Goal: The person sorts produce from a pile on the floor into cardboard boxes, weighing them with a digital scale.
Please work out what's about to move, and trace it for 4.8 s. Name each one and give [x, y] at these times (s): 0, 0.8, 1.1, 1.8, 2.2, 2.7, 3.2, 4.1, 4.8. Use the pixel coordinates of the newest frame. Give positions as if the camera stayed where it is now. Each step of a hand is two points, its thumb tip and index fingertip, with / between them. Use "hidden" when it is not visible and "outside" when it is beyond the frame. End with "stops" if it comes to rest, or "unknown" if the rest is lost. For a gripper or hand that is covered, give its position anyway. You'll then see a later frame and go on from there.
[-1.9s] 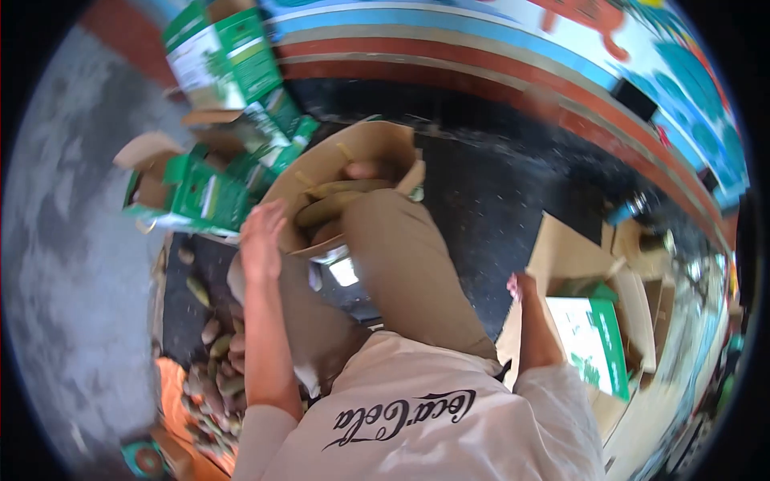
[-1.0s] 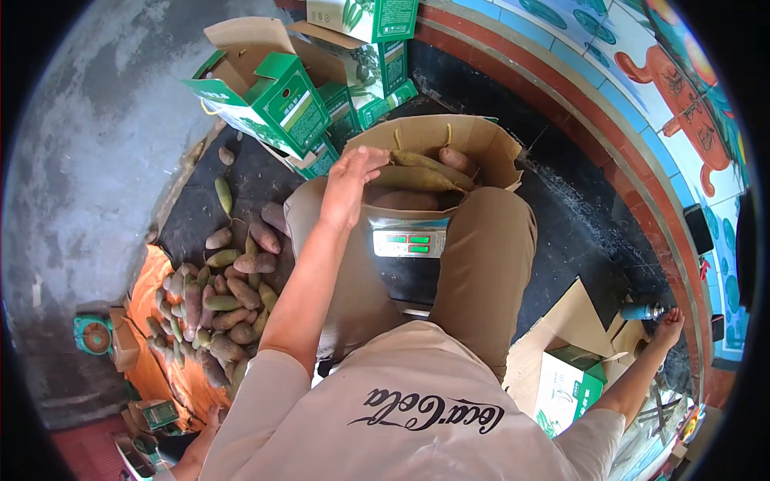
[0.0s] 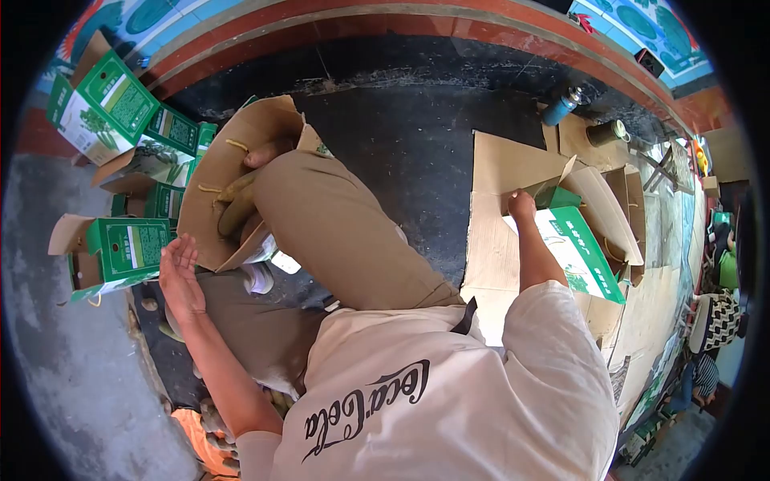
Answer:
cardboard box filled with radishes: [247, 180] [247, 180] [243, 182] [238, 186] [243, 184] [254, 176] [401, 131] [528, 189] [523, 193]
green and white cardboard box: [580, 240] [581, 266] [578, 291] hidden hidden [596, 290] stops
left hand: [162, 250]/[178, 240] [192, 236]/[203, 232] [242, 246]/[231, 235] [240, 253]/[242, 253] [239, 251]/[239, 252] [240, 239]/[238, 239] [315, 144]/[316, 137] [318, 116]/[324, 110] [181, 215]/[189, 213]
right hand: [514, 198]/[513, 194] [537, 237]/[539, 229] [526, 256]/[531, 249] [255, 132]/[253, 125] [239, 134]/[232, 122] [267, 126]/[270, 119] [477, 113]/[482, 110] [556, 180]/[563, 170] [512, 203]/[525, 176]

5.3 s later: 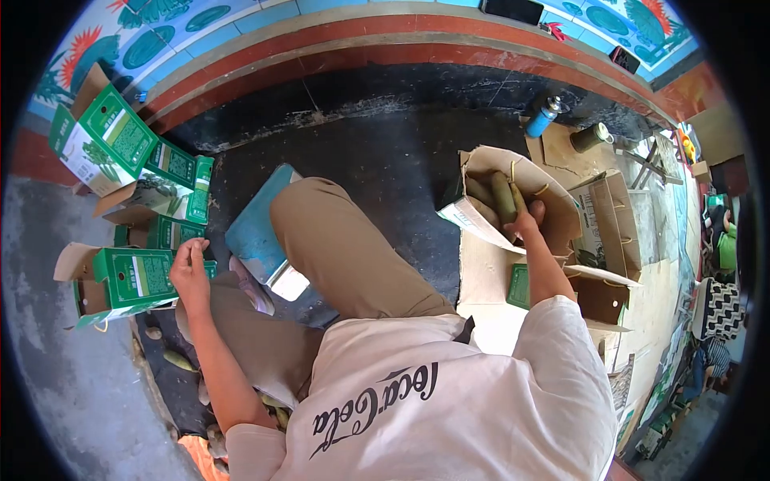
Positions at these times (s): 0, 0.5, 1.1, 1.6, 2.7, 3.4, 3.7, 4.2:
green and white cardboard box: [584, 296] [584, 296] [558, 289] [625, 321] [111, 277] [161, 305] [177, 276] [232, 226]
left hand: [194, 243]/[201, 241] [196, 244]/[201, 242] [194, 255]/[198, 252] [195, 259]/[197, 256] [156, 304]/[152, 296] [164, 300]/[154, 295] [190, 292]/[184, 289] [195, 290]/[192, 286]
right hand: [504, 229]/[517, 209] [577, 217]/[579, 217] [605, 265]/[599, 264] [641, 287]/[642, 288] [237, 91]/[235, 78] [250, 222]/[236, 230] [255, 223]/[238, 225] [338, 144]/[330, 130]

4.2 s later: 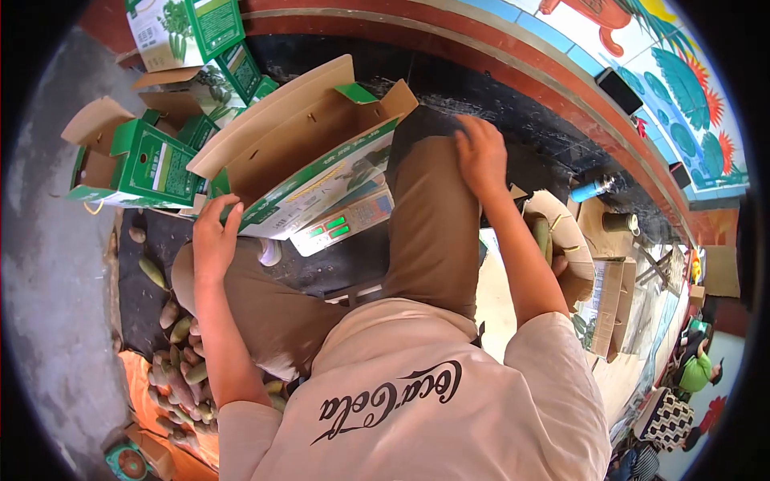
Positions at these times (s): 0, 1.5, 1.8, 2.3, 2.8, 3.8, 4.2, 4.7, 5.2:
cardboard box filled with radishes: [547, 250] [541, 334] [589, 307] stops
green and white cardboard box: [307, 156] [307, 155] [294, 158] [280, 163] [273, 172] [263, 165] stops
long green radish: hidden hidden hidden hidden hidden [297, 318] [297, 318] [314, 324] [280, 319]
left hand: [239, 206]/[234, 201] [269, 210]/[260, 198] [263, 212]/[252, 200] [265, 209]/[253, 202] [243, 207]/[234, 202] [270, 336]/[265, 332] [300, 328]/[285, 311] [311, 323]/[304, 312] [321, 325]/[317, 324]
right hand: [460, 133]/[461, 118] [545, 377]/[550, 373] [582, 313]/[582, 309] [470, 134]/[464, 122] [347, 158]/[334, 149] [331, 154]/[316, 144] [329, 152]/[316, 142] [326, 152]/[318, 144] [322, 154]/[315, 145]

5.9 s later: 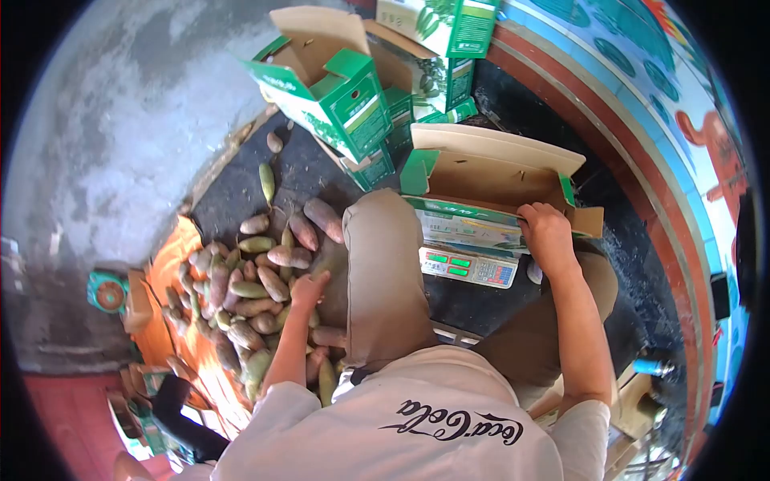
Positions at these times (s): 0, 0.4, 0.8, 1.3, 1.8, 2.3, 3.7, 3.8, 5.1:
green and white cardboard box: [493, 192] [501, 195] [506, 198] [509, 196] [507, 194] [505, 192] [502, 186] [502, 186] [494, 185]
long green radish: [326, 262] [352, 143] [477, 158] [486, 190] [482, 201] [481, 201] hidden hidden hidden
left hand: [326, 272]/[321, 283] [319, 171]/[321, 176] [445, 162]/[427, 165] [478, 191]/[449, 179] [476, 205]/[453, 195] [479, 199]/[467, 192] [472, 206]/[467, 204] [474, 208]/[470, 205] [361, 337]/[358, 339]
right hand: [523, 223]/[525, 217] [530, 225]/[526, 221] [531, 223]/[524, 219] [528, 221]/[524, 218] [522, 220]/[524, 217] [522, 222]/[527, 218] [549, 215]/[545, 213] [550, 215]/[546, 213] [533, 220]/[536, 212]

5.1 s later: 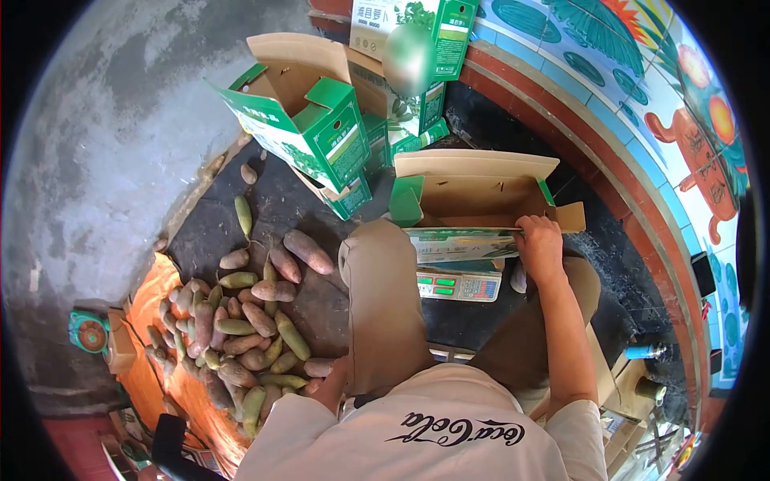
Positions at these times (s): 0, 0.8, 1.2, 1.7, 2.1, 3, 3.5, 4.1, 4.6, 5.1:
green and white cardboard box: [479, 207] [472, 204] [471, 202] [475, 206] [481, 208] [496, 209] [487, 209] [476, 210] stops
brownish radish: hidden hidden hidden hidden [297, 277] [460, 210] hidden hidden hidden hidden
left hand: [354, 365]/[351, 368] [378, 366]/[374, 366] [376, 366]/[370, 365] [356, 358]/[346, 354] [305, 287]/[284, 287] [468, 227]/[456, 192] [343, 221]/[336, 206] [333, 390]/[324, 372] stops

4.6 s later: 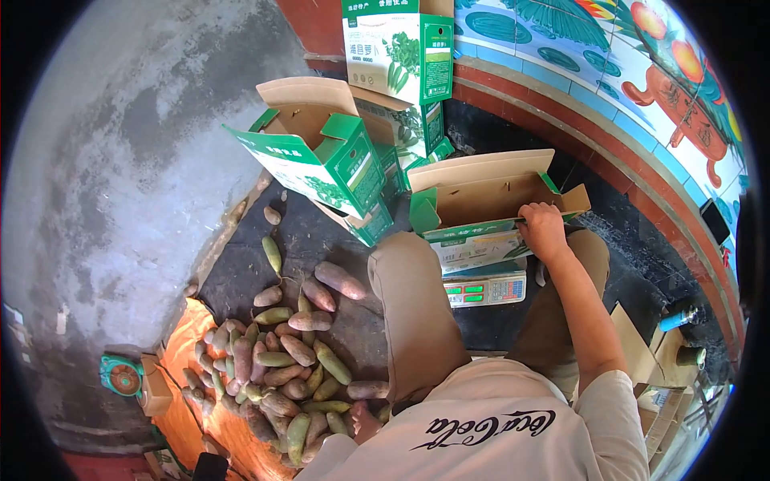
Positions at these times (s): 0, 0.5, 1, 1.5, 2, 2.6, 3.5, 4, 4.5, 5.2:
green and white cardboard box: [487, 210] [487, 210] [488, 210] [490, 208] [492, 207] [494, 207] [498, 206] [504, 207] [500, 205] [493, 211]
thick green radish: hidden hidden hidden hidden hidden hidden [345, 232] [492, 196] hidden hidden
left hand: [381, 408]/[371, 395] [382, 409]/[372, 395] [382, 411]/[371, 396] [381, 411]/[371, 396] [379, 412]/[370, 396] [378, 414]/[368, 397] [342, 244]/[303, 231] [486, 182]/[468, 173] [352, 231]/[350, 219] [377, 414]/[369, 413]

